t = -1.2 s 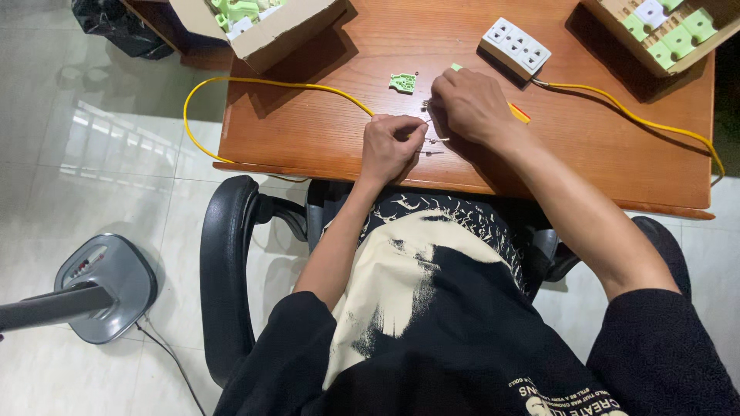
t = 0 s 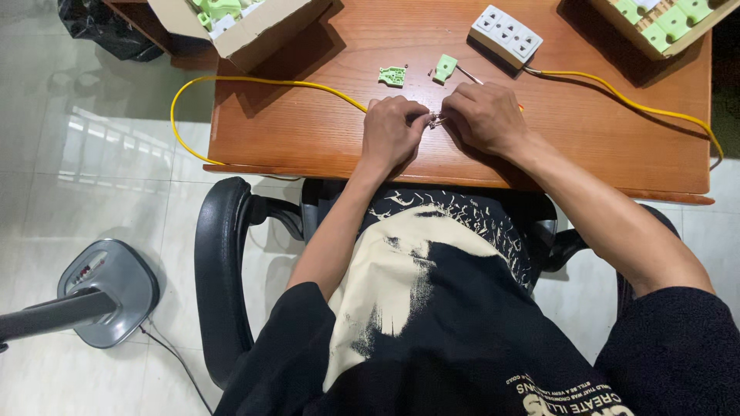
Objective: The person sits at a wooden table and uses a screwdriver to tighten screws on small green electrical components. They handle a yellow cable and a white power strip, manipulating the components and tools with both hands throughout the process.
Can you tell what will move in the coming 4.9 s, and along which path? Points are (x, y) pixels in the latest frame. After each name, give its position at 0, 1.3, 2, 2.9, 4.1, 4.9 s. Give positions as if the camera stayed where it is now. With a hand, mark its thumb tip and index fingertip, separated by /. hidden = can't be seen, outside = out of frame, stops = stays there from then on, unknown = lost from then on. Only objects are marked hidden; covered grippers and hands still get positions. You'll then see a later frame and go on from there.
yellow-handled screwdriver: (476, 80) (478, 79) (432, 99) (414, 104) (446, 107) (425, 107)
right hand: (447, 110)/(448, 108) (466, 92)/(481, 74) (458, 80)/(454, 83) (443, 85)/(449, 65) (437, 91)/(465, 80) (444, 96)/(447, 79)

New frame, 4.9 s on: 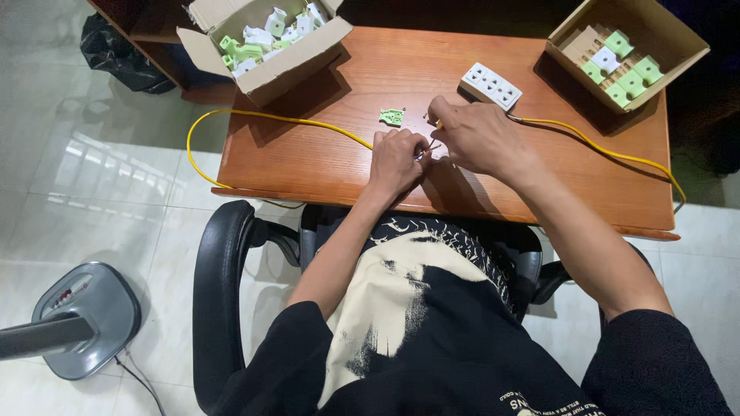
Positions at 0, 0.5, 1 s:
right hand: (439, 135)/(441, 121) (440, 140)/(444, 127) (420, 139)/(453, 124)

